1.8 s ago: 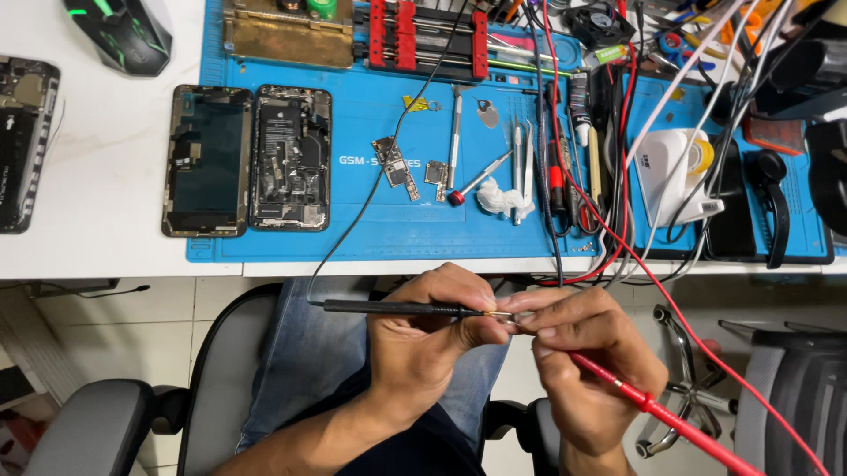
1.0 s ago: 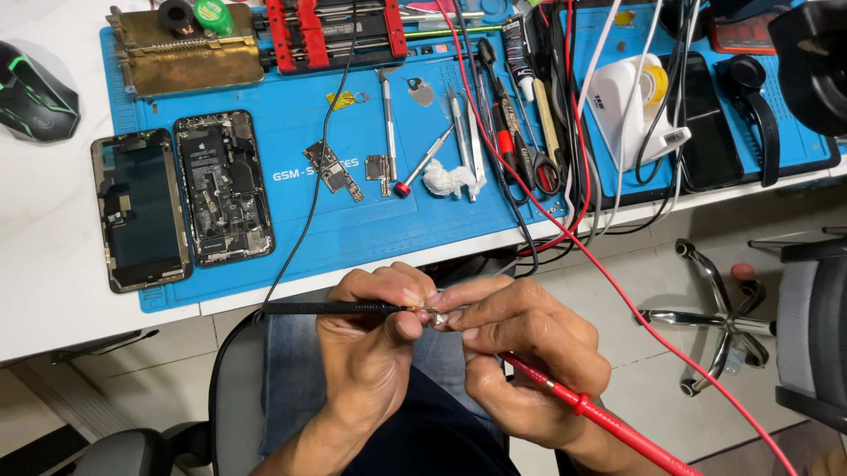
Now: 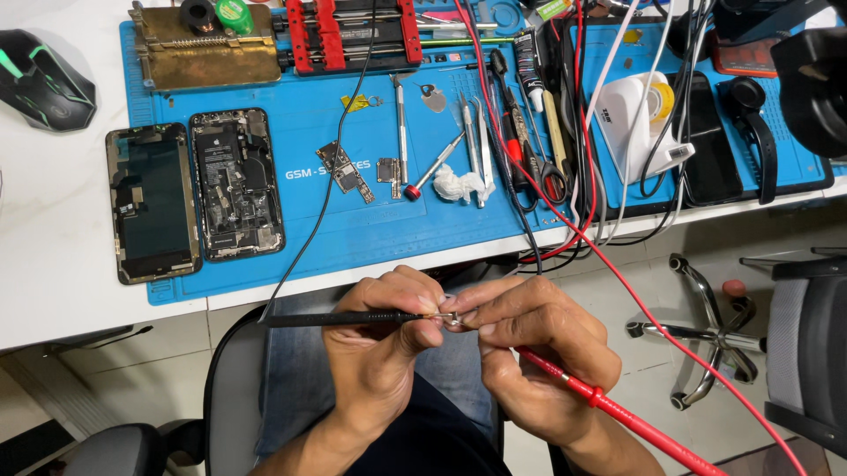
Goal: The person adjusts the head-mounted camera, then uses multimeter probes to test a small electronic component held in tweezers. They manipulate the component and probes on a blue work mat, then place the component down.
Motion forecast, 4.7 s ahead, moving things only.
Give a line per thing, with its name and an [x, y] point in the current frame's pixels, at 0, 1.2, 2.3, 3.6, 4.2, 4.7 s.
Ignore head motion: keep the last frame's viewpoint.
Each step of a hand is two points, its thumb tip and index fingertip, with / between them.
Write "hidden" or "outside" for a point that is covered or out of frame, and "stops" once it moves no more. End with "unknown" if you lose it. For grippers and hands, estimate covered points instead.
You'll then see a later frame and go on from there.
black multimeter probe: [344, 319] [330, 330] [328, 337] [325, 345] stops
red multimeter probe: [598, 399] [590, 380] [588, 383] stops
left hand: [439, 331]/[416, 318] [440, 340]/[418, 320] [435, 345]/[416, 328] [437, 350]/[414, 330] stops

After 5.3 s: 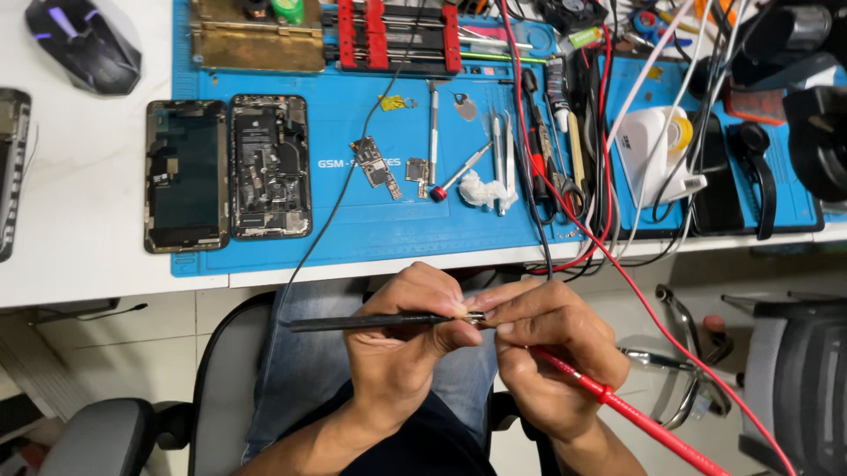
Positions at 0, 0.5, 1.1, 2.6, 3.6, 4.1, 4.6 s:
black multimeter probe: [368, 321] [413, 294] [418, 293] [365, 318] [369, 323] [369, 324] [371, 317]
red multimeter probe: [609, 398] [606, 424] [617, 419] [608, 406] stops
left hand: [476, 334]/[454, 318] [470, 328]/[449, 312] [466, 329]/[447, 313] [470, 353]/[455, 329] [478, 358]/[462, 334] [479, 360]/[462, 332] [473, 354]/[460, 328]
right hand: [498, 326]/[513, 342] [513, 334]/[513, 349] [524, 334]/[523, 356] [506, 341]/[516, 353] stops

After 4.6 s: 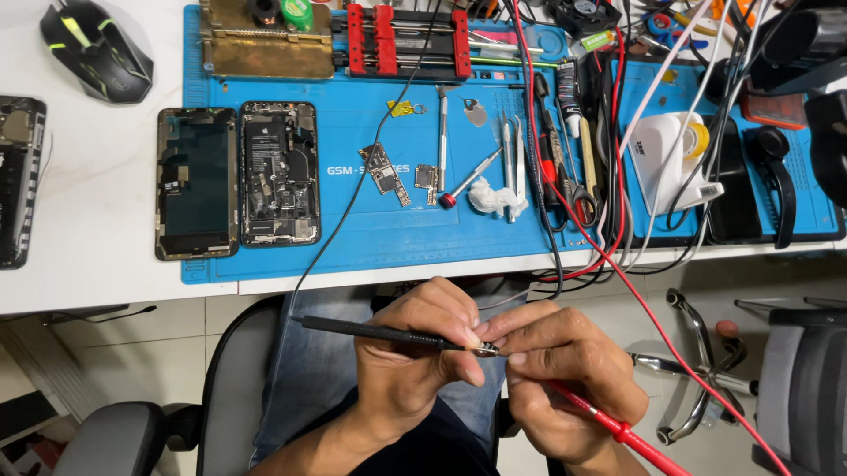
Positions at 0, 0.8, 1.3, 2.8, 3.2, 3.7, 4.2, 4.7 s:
black multimeter probe: [377, 333] [399, 329] [406, 378] [331, 392] [377, 338] [404, 306] hidden hidden
red multimeter probe: [622, 432] [689, 456] [657, 445] [363, 390] [363, 426] hidden hidden hidden
small metallic connector component: [487, 349] [505, 345] [517, 362] hidden hidden hidden hidden hidden
bundle of thin red and black power leads: hidden hidden hidden [455, 334] [455, 334] [461, 327] [489, 320] [465, 296]
left hand: [481, 374]/[468, 345] [486, 364]/[469, 341] [501, 364]/[496, 360] [350, 414]/[396, 386] [355, 431]/[373, 428] [398, 317]/[403, 307] [403, 304]/[386, 323] [417, 293]/[413, 283]
right hand: [515, 353]/[521, 371] [552, 358]/[556, 370] [572, 410]/[525, 351] [363, 414]/[376, 406] [535, 342]/[526, 344] [493, 377]/[505, 362] [571, 378]/[565, 395] [590, 304]/[575, 309]

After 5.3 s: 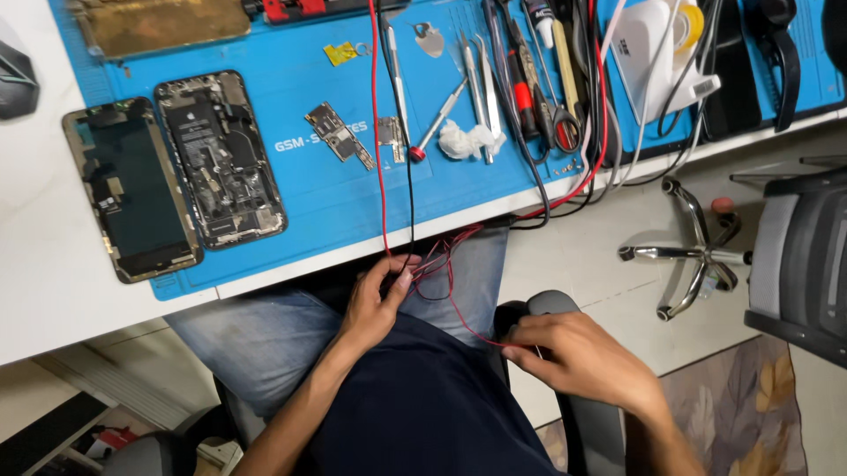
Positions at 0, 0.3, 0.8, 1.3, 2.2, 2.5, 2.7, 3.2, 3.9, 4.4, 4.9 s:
small metallic connector component: hidden hidden hidden hidden hidden hidden hidden [529, 266] [488, 256] [436, 244] [430, 88]
bundle of thin red and black power leads: [437, 264] [446, 267] [437, 273] [449, 269] [449, 277] [446, 265] [447, 262] [445, 254] [422, 280] [410, 316] hidden
left hand: [409, 273]/[412, 276] [426, 288]/[424, 291] [421, 264]/[418, 254] [438, 276]/[448, 280] [449, 304]/[444, 312] [415, 274]/[419, 283] [433, 243]/[416, 261] [491, 361]/[509, 375] [349, 297]/[390, 279] [436, 373]/[425, 294] unknown
right hand: [506, 353]/[519, 357] [475, 332]/[481, 342] [444, 324]/[433, 324] [469, 281]/[457, 273] [457, 279]/[459, 267] [497, 269]/[495, 248] [519, 262]/[515, 242] [509, 277]/[514, 250] [437, 317]/[423, 295] [400, 263]/[405, 274] [394, 108]/[413, 148]

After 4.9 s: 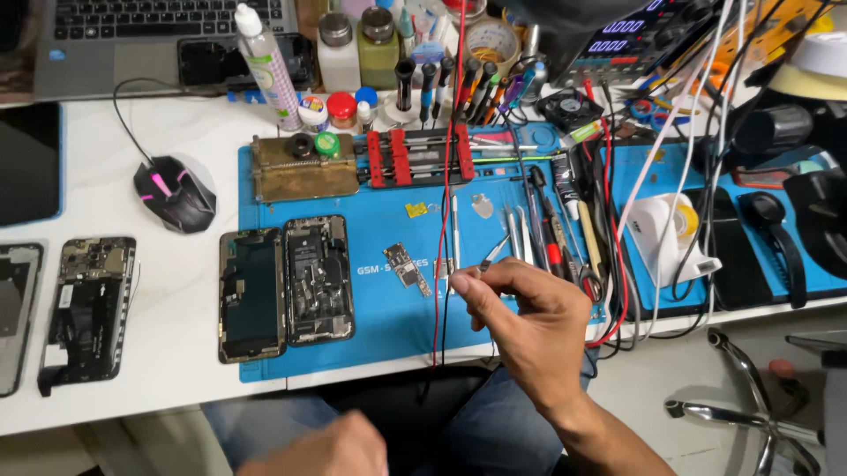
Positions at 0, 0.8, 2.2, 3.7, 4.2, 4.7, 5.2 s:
small metallic connector component: [482, 267] [413, 306] [454, 344] [459, 333] [463, 340] [458, 330] [446, 326]
bundle of thin red and black power leads: hidden hidden [443, 345] hidden [465, 356] [459, 349] [451, 341]
right hand: [457, 278]/[466, 302] [411, 326]/[417, 324] [461, 331]/[457, 345] [468, 337]/[474, 347] [471, 331]/[474, 344] [475, 330]/[468, 336] [452, 352]/[457, 350]

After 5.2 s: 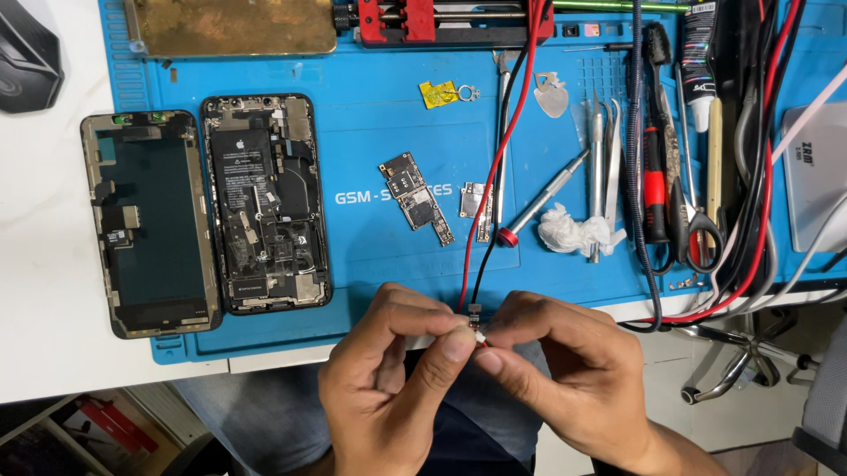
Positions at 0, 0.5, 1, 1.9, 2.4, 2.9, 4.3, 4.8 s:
small metallic connector component: [475, 315] [485, 327] [488, 326] [488, 326] [490, 325] [517, 342] [526, 370] [526, 366]
bundle of thin red and black power leads: [482, 341] [493, 353] [494, 354] [491, 356] [495, 358] [471, 388] [512, 389] [509, 386]
left hand: [461, 336]/[458, 332] [475, 352]/[472, 342] [483, 351]/[475, 338] [482, 353]/[477, 339] [475, 345]/[474, 332] [461, 367]/[470, 377] [517, 376]/[501, 369] [512, 378]/[495, 370]
right hand: [481, 357]/[489, 352] [501, 362]/[502, 368] [502, 362]/[495, 368] [500, 366]/[493, 370] [495, 372]/[499, 369] [548, 363]/[539, 330] [545, 351]/[542, 383] [545, 351]/[537, 372]

